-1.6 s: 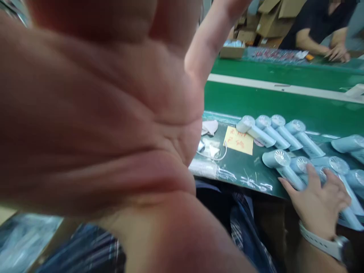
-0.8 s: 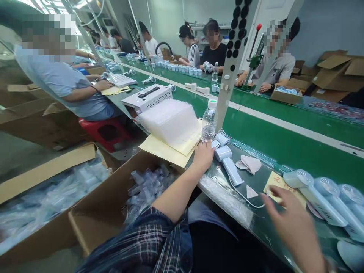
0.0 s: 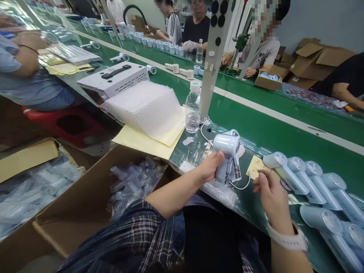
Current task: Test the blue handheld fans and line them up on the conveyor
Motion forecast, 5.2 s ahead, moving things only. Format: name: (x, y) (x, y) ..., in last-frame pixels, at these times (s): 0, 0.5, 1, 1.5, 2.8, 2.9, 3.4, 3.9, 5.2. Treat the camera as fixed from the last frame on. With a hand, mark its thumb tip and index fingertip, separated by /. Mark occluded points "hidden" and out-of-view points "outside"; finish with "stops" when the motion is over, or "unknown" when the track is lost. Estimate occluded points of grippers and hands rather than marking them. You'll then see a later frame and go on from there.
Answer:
light blue handheld fan: (224, 154) (219, 149) (212, 153) (201, 151) (210, 162) (214, 165) (217, 171) (215, 169) (215, 151)
light blue handheld fan: (234, 155) (234, 146) (226, 149) (216, 145) (227, 162) (231, 166) (230, 172) (231, 174) (229, 184)
white charging cable: (242, 187) (217, 200) (209, 193) hidden (241, 183) (241, 183) (241, 183) (241, 183) hidden
small white wiping cloth: (241, 151) (241, 151) (241, 151) (241, 151) (250, 146) (249, 165) (236, 171) hidden (207, 149)
left hand: (221, 153)/(237, 158) (203, 144)/(226, 153) (195, 147)/(219, 159) (181, 143)/(209, 154) (195, 148)/(216, 170) (199, 150)/(220, 172) (203, 155)/(222, 178) (202, 152)/(220, 178) (197, 188)/(209, 174)
right hand: (251, 174)/(249, 174) (226, 189)/(225, 188) (218, 187)/(217, 201) (212, 186)/(212, 197) (251, 150)/(248, 153) (247, 158)/(245, 160) (235, 156)/(234, 151) unknown

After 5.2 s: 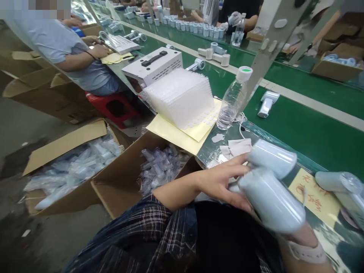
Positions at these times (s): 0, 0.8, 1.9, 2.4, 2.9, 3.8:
light blue handheld fan: (266, 161) (282, 186) (267, 179) (265, 176) (259, 168) (269, 180)
light blue handheld fan: (270, 199) (319, 215) (300, 210) (303, 210) (301, 208) (295, 210)
left hand: (243, 205)/(250, 184) (293, 221)/(279, 194) (280, 198)/(266, 180) (277, 195)/(263, 178) (268, 193)/(261, 178) (271, 184)/(258, 173)
right hand: (259, 187)/(253, 167) (302, 224)/(296, 207) (293, 215)/(283, 202) (294, 213)/(285, 202) (295, 211)/(283, 201) (311, 210)/(281, 196)

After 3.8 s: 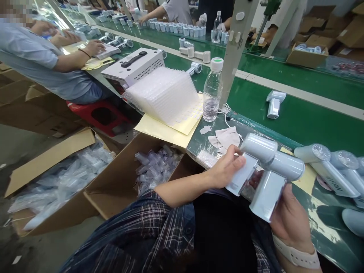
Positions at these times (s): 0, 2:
light blue handheld fan: (250, 159) (262, 186)
left hand: (250, 161)/(242, 156) (257, 186)/(267, 174)

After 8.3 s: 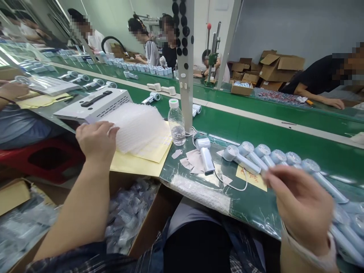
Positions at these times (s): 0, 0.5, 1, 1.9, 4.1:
light blue handheld fan: (240, 159) (240, 159) (240, 159) (197, 179) (287, 145)
bubble wrap bag: (130, 125) (180, 154) (180, 160) (162, 165) (287, 145)
left hand: (119, 124)/(115, 126) (200, 163)/(198, 162) (196, 176)/(201, 172) (185, 165)/(193, 153) (185, 172)/(186, 172)

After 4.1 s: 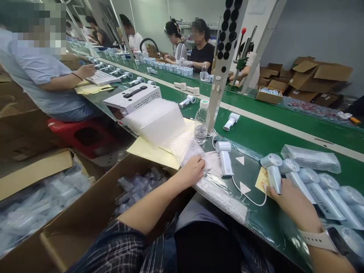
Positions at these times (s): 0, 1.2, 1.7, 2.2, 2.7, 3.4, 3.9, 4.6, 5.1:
light blue handheld fan: (274, 171) (224, 175) (259, 183) (276, 145) (286, 149) stops
light blue handheld fan: (297, 179) (297, 179) (292, 178) (290, 178) (288, 177) (211, 171) (213, 171) (220, 171) (274, 146)
bubble wrap bag: (189, 150) (216, 158) (261, 177) (275, 144) (286, 149) stops
bubble wrap bag: hidden hidden hidden hidden (193, 153) (184, 147) (194, 158) (216, 171) (273, 139)
left hand: (201, 171)/(203, 172) (206, 165)/(218, 158) (192, 135)/(195, 126) unknown
right hand: (271, 184)/(274, 187) (217, 188)/(220, 181) (268, 168)/(259, 172) (259, 142)/(260, 139) (287, 190)/(294, 194) (218, 189)/(218, 177) (219, 188)/(220, 182) (205, 201)/(208, 191) (270, 125)/(273, 130)

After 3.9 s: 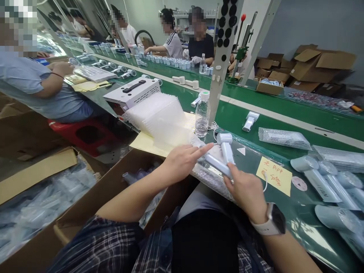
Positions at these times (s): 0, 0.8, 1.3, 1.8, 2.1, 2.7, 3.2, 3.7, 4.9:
light blue handheld fan: (215, 162) (223, 158) (274, 132) (228, 114) (238, 115) stops
light blue handheld fan: (315, 177) (315, 177) (315, 177) (315, 177) (315, 177) (312, 171) (278, 163) (247, 160) (269, 191)
light blue handheld fan: (250, 120) (250, 120) (250, 120) (255, 122) (257, 123) (245, 160) stops
bubble wrap bag: (196, 148) (218, 157) (273, 126) (228, 114) (238, 115) stops
bubble wrap bag: hidden hidden hidden hidden (154, 109) (176, 109) (237, 131) (228, 128) (261, 180)
left hand: (195, 155)/(212, 146) (214, 163)/(234, 144) unknown
right hand: (221, 177)/(222, 171) (209, 187)/(210, 179) (270, 113)/(274, 118) (237, 114)/(243, 111) (253, 135)/(259, 132) (312, 177)/(322, 177) (278, 174)/(276, 170) (249, 174)/(249, 163) (280, 154)/(275, 163)

